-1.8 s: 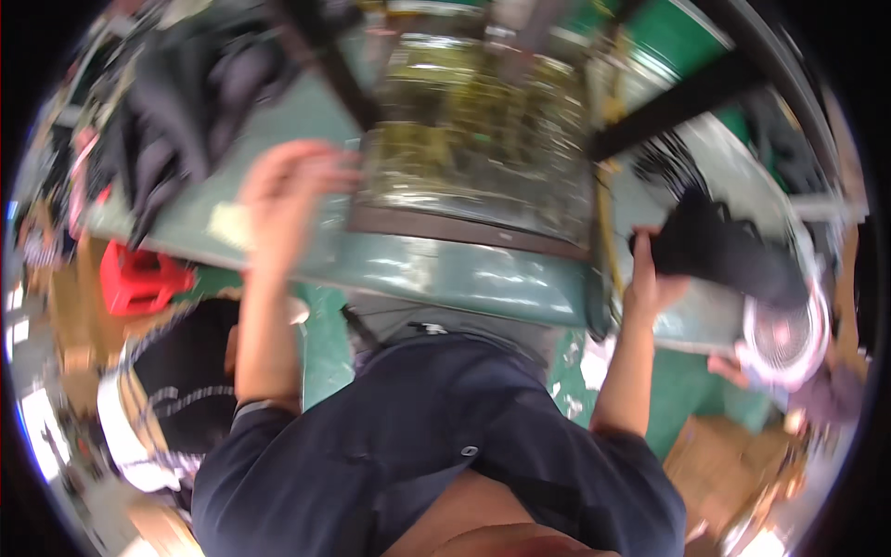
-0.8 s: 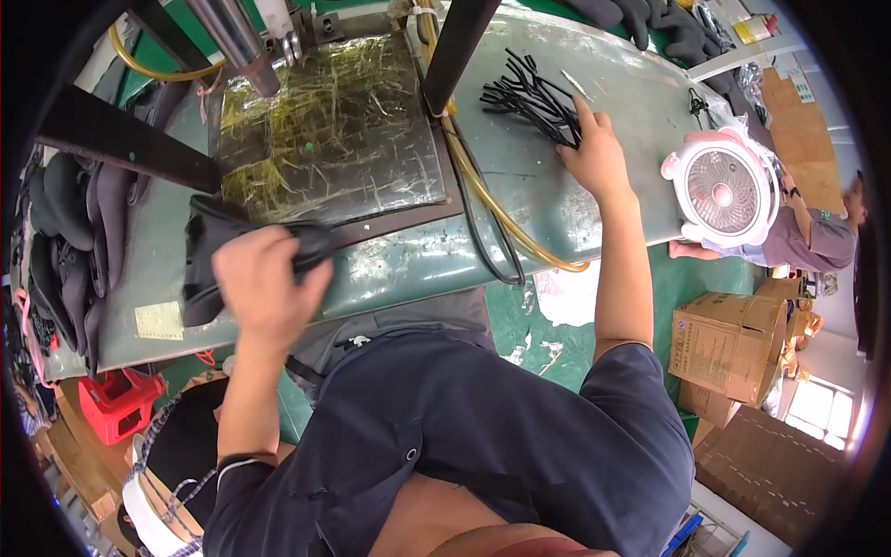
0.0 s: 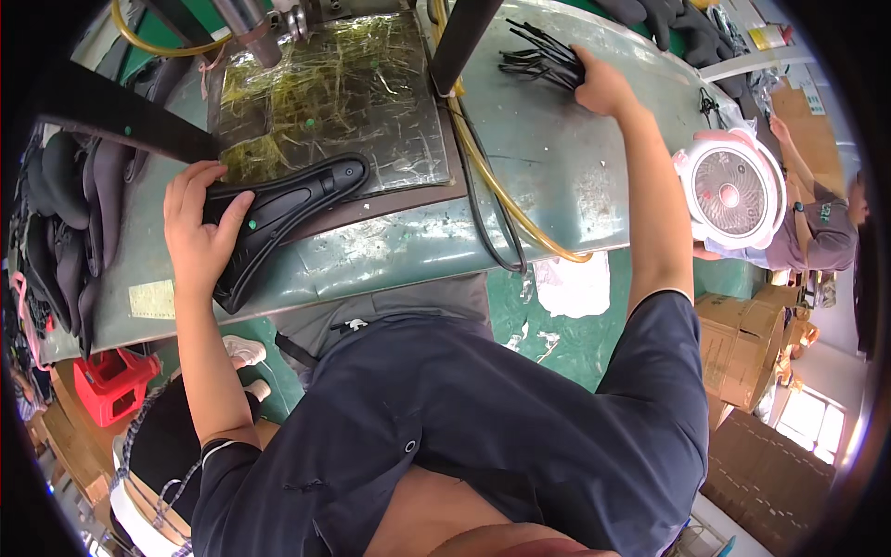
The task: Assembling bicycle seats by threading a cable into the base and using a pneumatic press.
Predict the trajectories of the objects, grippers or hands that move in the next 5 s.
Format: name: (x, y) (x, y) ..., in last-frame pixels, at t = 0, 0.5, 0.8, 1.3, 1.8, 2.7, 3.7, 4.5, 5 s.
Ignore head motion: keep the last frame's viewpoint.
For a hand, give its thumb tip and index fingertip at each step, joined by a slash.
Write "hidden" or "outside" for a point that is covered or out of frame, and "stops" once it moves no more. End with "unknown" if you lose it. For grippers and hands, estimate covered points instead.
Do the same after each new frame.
black bicycle saddle: (271, 212) (274, 208) (278, 203) (269, 222) (328, 203) (343, 218) (331, 220) (304, 125) (312, 138)
black bent metal saddle rail: hidden hidden hidden (633, 71) (374, 215) (354, 236) (328, 227) (295, 88) (306, 107)
left hand: (242, 194)/(218, 170) (245, 191)/(220, 170) (244, 189)/(219, 168) (234, 201)/(211, 176) (241, 180)/(245, 166) (227, 191)/(247, 173) (249, 188)/(251, 174) (283, 119)/(272, 130) (287, 128)/(265, 113)
right hand: (581, 88)/(573, 49) (596, 99)/(598, 59) (602, 101)/(598, 73) (626, 126)/(631, 96) (391, 202)/(376, 181) (365, 217)/(351, 202) (323, 205)/(320, 194) (320, 119)/(325, 95) (341, 103)/(358, 55)

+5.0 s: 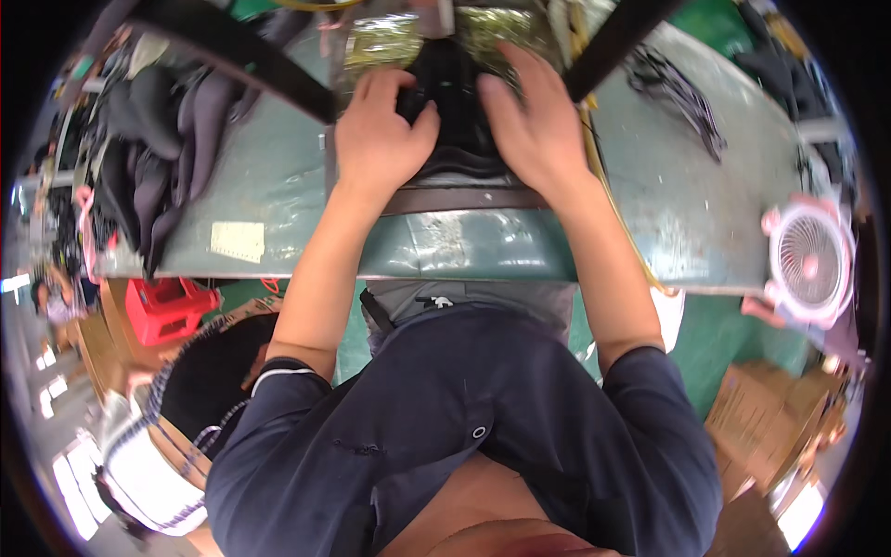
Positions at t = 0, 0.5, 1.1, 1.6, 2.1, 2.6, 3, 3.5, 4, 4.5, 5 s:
black bicycle saddle: (450, 118) (713, 147) hidden hidden hidden hidden hidden hidden hidden hidden hidden
black bicycle saddle: hidden hidden hidden (256, 177) (261, 198) (261, 214) (245, 259) (442, 181) (444, 187) (450, 189) (456, 208)
black bent metal saddle rail: hidden hidden hidden hidden hidden (732, 167) (665, 181) (579, 177) (460, 201) (460, 208) (442, 216)
black bicycle saddle: hidden hidden hidden (252, 107) (287, 155) stops
black bicycle saddle: hidden hidden hidden (174, 122) (204, 145) (213, 154) stops
left hand: (424, 102)/(403, 82) (348, 117)/(342, 111) (203, 122)/(169, 109) (266, 136)/(210, 119) (239, 163)/(213, 132) (245, 153)/(255, 118) (186, 218)/(192, 174) (370, 148)/(360, 122) (351, 129)/(375, 122) (351, 134)/(378, 127) (368, 136)/(389, 128)
right hand: (486, 91)/(507, 48) (658, 154)/(663, 136) (695, 145)/(707, 107) (695, 145)/(709, 112) (708, 154)/(719, 122) (729, 202)/(745, 187) (669, 205)/(686, 177) (590, 218)/(603, 159) (472, 193)/(462, 171) (476, 199)/(464, 182) (459, 201)/(444, 192)

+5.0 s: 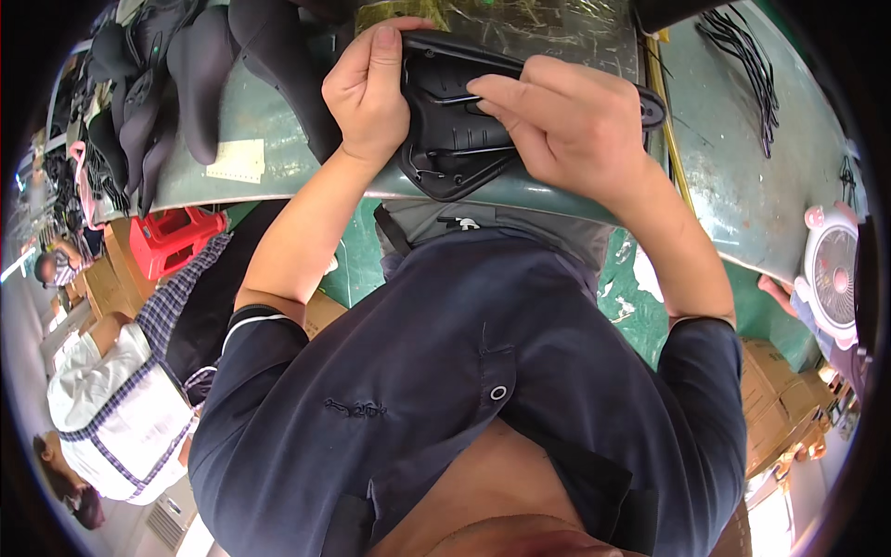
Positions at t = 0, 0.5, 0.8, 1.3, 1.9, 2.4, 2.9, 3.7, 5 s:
black bicycle saddle: (494, 118) (500, 124) (497, 115) (487, 48) (495, 23) (484, 18) outside (778, 118) hidden
black bent metal saddle rail: (480, 125) (502, 132) (490, 112) (497, 10) outside outside outside (713, 92) hidden
left hand: (388, 31)/(416, 24) (395, 25)/(426, 27) (393, 28)/(419, 26) (471, 73)/(433, 39) (477, 14)/(453, 30) (471, 11)/(448, 25) outside (600, 144)/(632, 135) unknown
right hand: (502, 110)/(485, 97) (517, 116)/(517, 103) (497, 95)/(488, 81) (498, 66)/(546, 9) (513, 22)/(532, 35) (505, 20)/(524, 33) outside (708, 103)/(718, 90) unknown

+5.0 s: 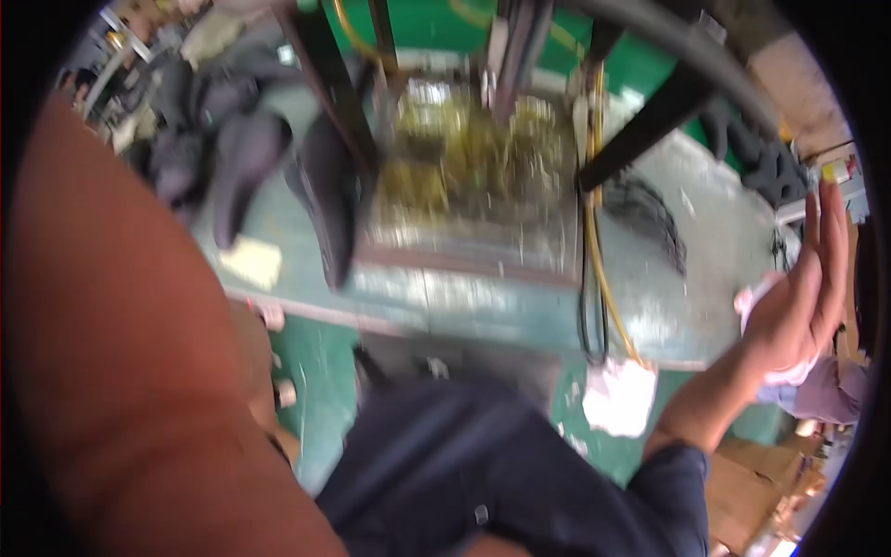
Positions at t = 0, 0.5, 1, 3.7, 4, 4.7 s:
black bicycle saddle: (327, 192) (327, 192) (327, 192) (327, 192) (327, 192) (338, 249)

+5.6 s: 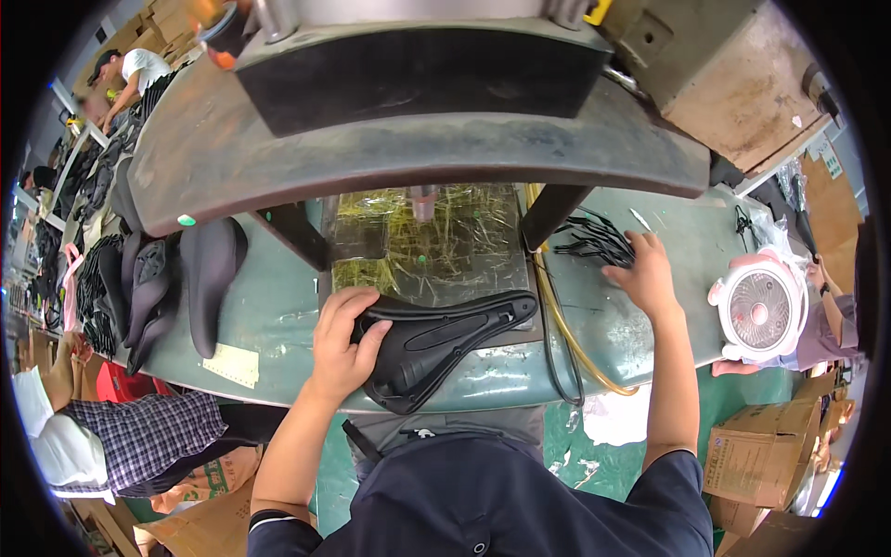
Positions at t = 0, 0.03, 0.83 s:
left hand: (387, 329)/(376, 299) (386, 325)/(374, 295) (349, 315)/(366, 302)
right hand: (612, 268)/(626, 236) (617, 268)/(631, 236) (457, 358)/(444, 341)

